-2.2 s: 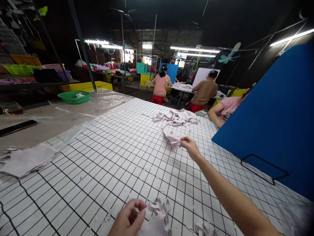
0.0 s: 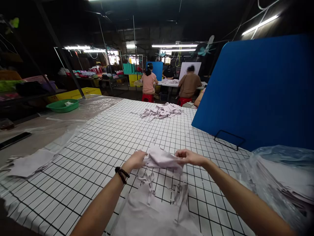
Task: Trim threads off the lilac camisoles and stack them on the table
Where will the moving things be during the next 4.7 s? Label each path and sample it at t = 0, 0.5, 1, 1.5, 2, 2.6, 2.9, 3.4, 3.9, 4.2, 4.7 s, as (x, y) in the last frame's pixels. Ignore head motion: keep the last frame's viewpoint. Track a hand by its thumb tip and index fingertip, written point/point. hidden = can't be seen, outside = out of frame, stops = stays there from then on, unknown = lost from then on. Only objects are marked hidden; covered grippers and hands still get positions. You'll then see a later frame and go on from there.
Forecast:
lilac camisole: (163, 159) (168, 168) (162, 164) (172, 153) (185, 147) (186, 137) (189, 145) (171, 143) (175, 128) (174, 132) (173, 137)
left hand: (147, 160)/(149, 153) (158, 157)/(163, 153) (151, 145)/(153, 144) (178, 141)/(179, 143) (170, 157)/(172, 158) (175, 163)/(174, 152) (164, 148)/(164, 149) (158, 118)/(152, 122) (161, 105)/(154, 112) (159, 117)/(157, 119) (160, 131)/(159, 129)
right hand: (179, 163)/(176, 161) (178, 170)/(177, 171) (163, 158)/(166, 161) (186, 131)/(185, 131) (199, 116)/(199, 116) (202, 111)/(202, 110) (218, 112)/(217, 110) (207, 146)/(209, 147) (208, 130)/(210, 128) (210, 130)/(213, 128) (208, 131)/(200, 128)

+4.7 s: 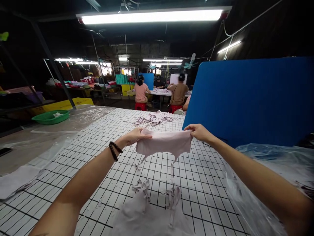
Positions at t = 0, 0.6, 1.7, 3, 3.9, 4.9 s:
lilac camisole: (164, 142) (170, 142) outside outside outside outside
left hand: (151, 137)/(151, 135) (151, 138)/(146, 138) outside (183, 222)/(181, 213) (182, 223)/(183, 233) (171, 229)/(168, 225)
right hand: (193, 135)/(187, 133) (200, 145)/(198, 146) outside (178, 166)/(176, 167) (179, 224)/(171, 216) (172, 221)/(171, 224)

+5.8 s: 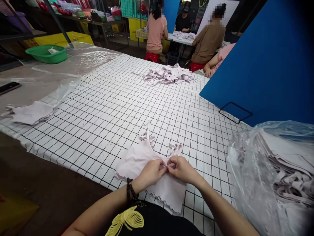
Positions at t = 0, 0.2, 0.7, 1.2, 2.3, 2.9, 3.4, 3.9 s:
lilac camisole: (151, 175) (151, 175) (153, 174) (155, 176) (159, 173) (158, 176) stops
left hand: (167, 169)/(165, 170) (168, 169)/(165, 170) (168, 170)/(166, 166) (159, 162)/(161, 156) (141, 146)/(150, 146) (151, 157)/(153, 162) (146, 157)/(145, 152) (146, 156)/(144, 157)
right hand: (169, 166)/(169, 168) (171, 168)/(171, 170) (184, 150)/(184, 149) (155, 133)/(158, 136) (148, 124)/(145, 123) (152, 159)/(144, 150) (152, 153)/(152, 156) (146, 153)/(146, 155)

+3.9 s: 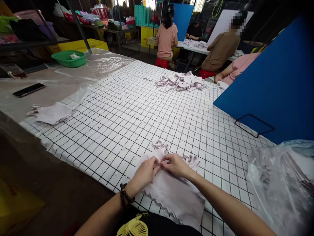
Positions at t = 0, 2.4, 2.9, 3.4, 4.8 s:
lilac camisole: (169, 188) (166, 179) stops
lilac camisole: hidden (170, 103) (172, 132) (178, 133) (176, 137)
right hand: (162, 163)/(161, 165) (180, 136)/(177, 140) (201, 149)/(199, 148) (189, 129)/(188, 130) (195, 130)/(196, 128)

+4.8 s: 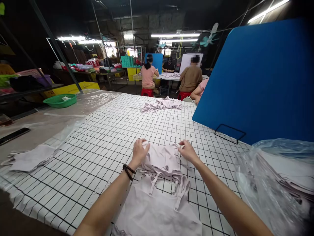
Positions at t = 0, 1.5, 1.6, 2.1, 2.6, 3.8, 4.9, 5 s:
lilac camisole: (162, 159) (160, 158) (159, 157) (160, 157) (161, 159) (172, 139) (191, 158) (189, 155)
left hand: (151, 144)/(148, 142) (147, 144)/(147, 139) (146, 143)/(146, 140) (148, 153)/(148, 152) (147, 153)/(144, 152) (143, 135)/(143, 137) (156, 151)/(155, 148) (168, 154)/(167, 153)
right hand: (178, 148)/(179, 146) (175, 157)/(174, 158) (176, 159)/(173, 158) (178, 161)/(179, 160) (181, 158)/(180, 157) (199, 132)/(202, 135) (203, 133)/(204, 131) (198, 132)/(199, 128)

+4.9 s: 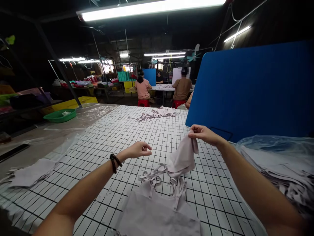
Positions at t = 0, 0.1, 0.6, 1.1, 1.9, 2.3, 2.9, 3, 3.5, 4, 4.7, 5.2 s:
lilac camisole: (183, 157) (181, 155) (165, 145) (167, 143) (179, 148) (181, 143) (176, 142) (176, 136) (176, 133) (166, 187) (159, 227) (159, 225)
left hand: (152, 154)/(152, 152) (163, 155)/(162, 156) (171, 129)/(173, 125) (165, 120)/(171, 118) (165, 154)/(167, 150) (170, 157)/(170, 155) (154, 129)/(155, 130) (156, 122)/(156, 123) (154, 127)/(155, 127) (139, 179)/(140, 180) (121, 222)/(128, 224) (156, 225)/(169, 224)
right hand: (189, 135)/(191, 133) (186, 134)/(187, 132) (173, 123)/(173, 120) (173, 151)/(166, 140) (186, 126)/(185, 124) (182, 119)/(184, 120) (194, 133)/(199, 132) (194, 129)/(198, 128) (198, 133)/(202, 130) (203, 209)/(199, 204) outside (189, 185)/(189, 187)

